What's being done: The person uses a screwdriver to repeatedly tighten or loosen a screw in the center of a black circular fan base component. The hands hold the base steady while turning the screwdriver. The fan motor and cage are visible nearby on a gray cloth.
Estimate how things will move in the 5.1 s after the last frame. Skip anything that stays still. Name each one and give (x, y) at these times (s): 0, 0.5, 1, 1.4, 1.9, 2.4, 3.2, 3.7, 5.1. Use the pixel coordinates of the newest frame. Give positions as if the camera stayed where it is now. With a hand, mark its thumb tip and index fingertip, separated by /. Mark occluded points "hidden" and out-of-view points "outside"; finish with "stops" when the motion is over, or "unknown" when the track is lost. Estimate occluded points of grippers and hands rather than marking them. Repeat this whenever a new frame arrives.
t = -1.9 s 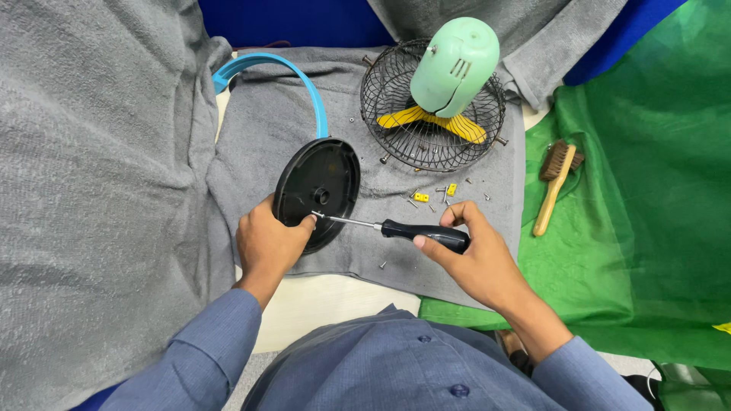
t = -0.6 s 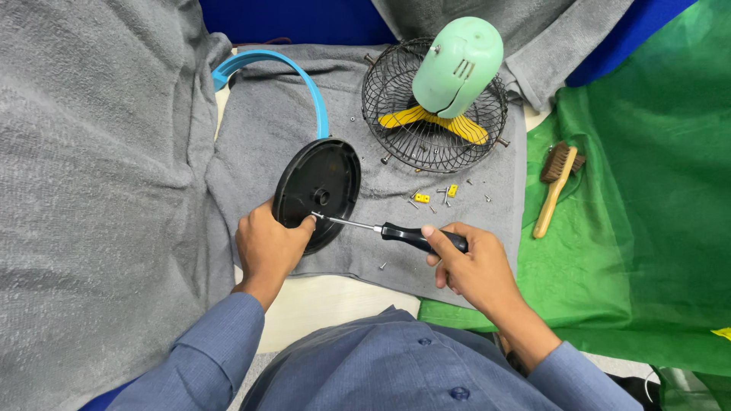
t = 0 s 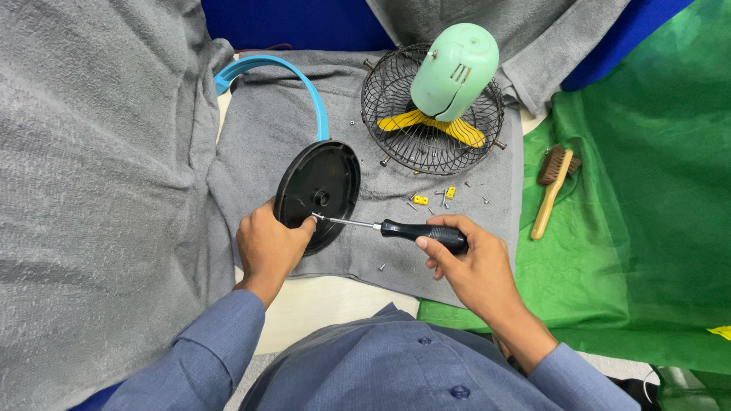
left hand: (312, 220)/(297, 210) (312, 218)/(296, 208) (314, 219)/(297, 211) (314, 219)/(297, 209) (314, 220)/(297, 210) (317, 219)/(298, 212) (322, 224)/(300, 212) (315, 218)/(271, 182) (308, 220)/(294, 202)
right hand: (421, 242)/(427, 228) (424, 262)/(440, 236) (423, 242)/(425, 256) (423, 261)/(440, 238) (426, 228)/(427, 254) (419, 254)/(432, 236) (424, 255)/(431, 246) (424, 256)/(439, 226) (421, 233)/(422, 255)

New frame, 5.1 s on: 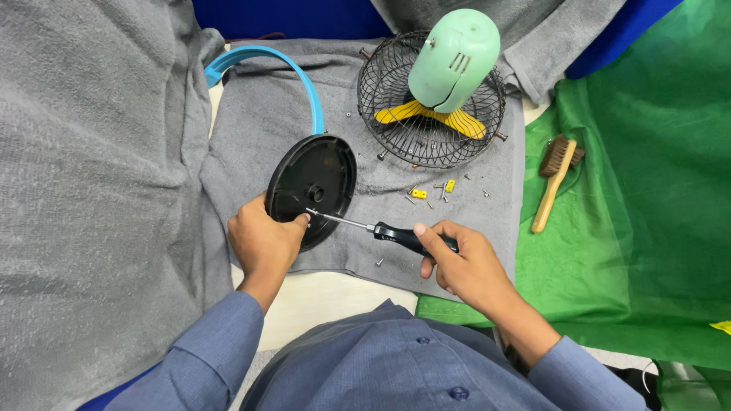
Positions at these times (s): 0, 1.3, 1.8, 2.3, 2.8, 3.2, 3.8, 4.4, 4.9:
right hand: (420, 230)/(421, 252) (421, 254)/(433, 236) (421, 242)/(420, 251) (417, 246)/(424, 224) (416, 264)/(431, 238) (421, 235)/(403, 264) (403, 258)/(409, 263) (416, 261)/(424, 237) (413, 269)/(427, 239)

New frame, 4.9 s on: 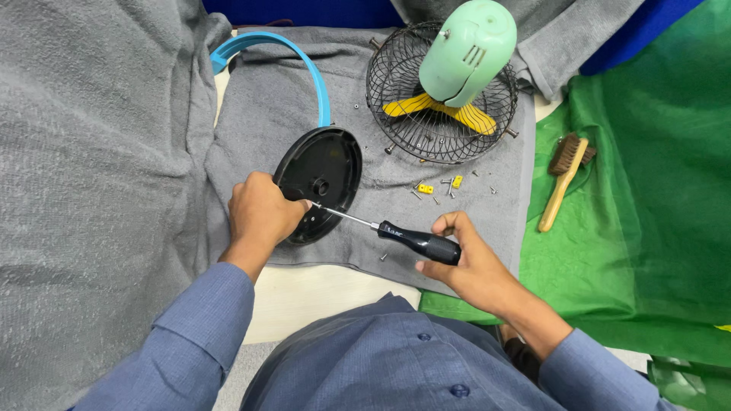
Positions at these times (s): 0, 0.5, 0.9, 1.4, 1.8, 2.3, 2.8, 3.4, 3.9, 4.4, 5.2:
black-handled screwdriver: (394, 233) (395, 231) (398, 227) (391, 234) (383, 246) (386, 236) stops
right hand: (415, 263)/(430, 234) (427, 238)/(427, 256) (426, 250)/(440, 228) (412, 262)/(419, 233) (411, 248)/(400, 273) (395, 255)/(404, 232) (412, 255)/(415, 235) (410, 259)/(413, 236) (404, 246)/(397, 247) (405, 256)/(409, 233) (410, 254)/(413, 239)

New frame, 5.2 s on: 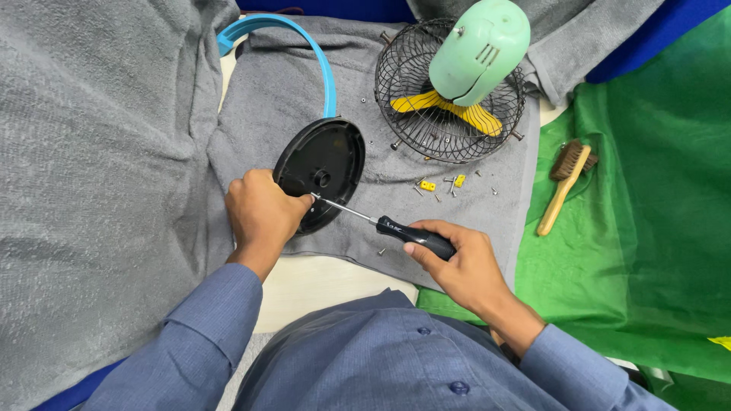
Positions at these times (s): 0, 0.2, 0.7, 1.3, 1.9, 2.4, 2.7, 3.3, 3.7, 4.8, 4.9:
right hand: (410, 249)/(413, 234) (419, 230)/(402, 251) (415, 247)/(421, 225) (418, 247)/(436, 222) (415, 254)/(432, 228) (419, 240)/(420, 239) (424, 228)/(421, 258) (425, 223)/(424, 248) (420, 250)/(438, 224) (412, 244)/(413, 234) (417, 232)/(412, 246)

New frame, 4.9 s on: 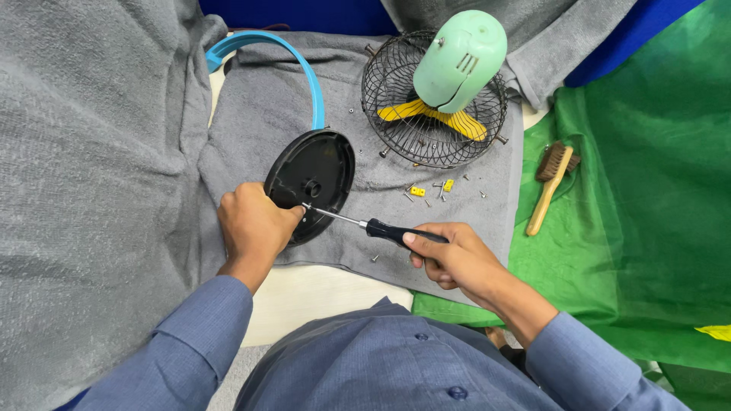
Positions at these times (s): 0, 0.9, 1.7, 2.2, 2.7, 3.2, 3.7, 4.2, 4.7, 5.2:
right hand: (408, 238)/(404, 252) (396, 256)/(392, 230) (407, 249)/(411, 222) (408, 240)/(408, 239) (406, 244)/(414, 235) (402, 253)/(417, 232) (409, 223)/(403, 259) (402, 252)/(417, 237) (404, 230)/(419, 219) (400, 232)/(398, 257)

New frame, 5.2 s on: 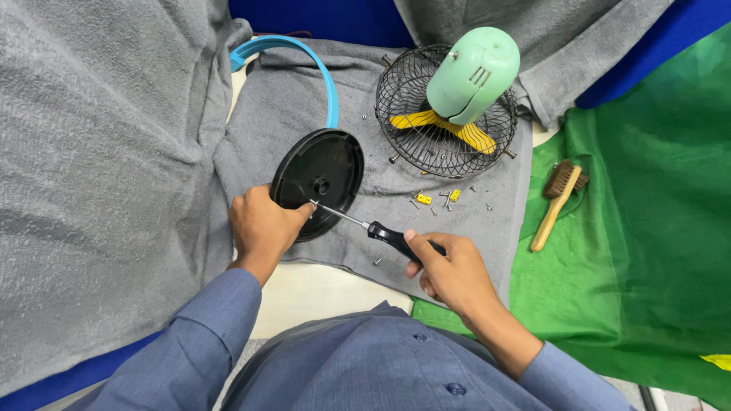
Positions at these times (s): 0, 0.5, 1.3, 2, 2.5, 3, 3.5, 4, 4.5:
right hand: (408, 233)/(404, 257) (407, 270)/(420, 241) (410, 264)/(419, 252) (405, 266)/(417, 245) (420, 235)/(405, 271) (410, 255)/(419, 245) (405, 258)/(424, 230) (415, 223)/(409, 257) (408, 246)/(419, 227)

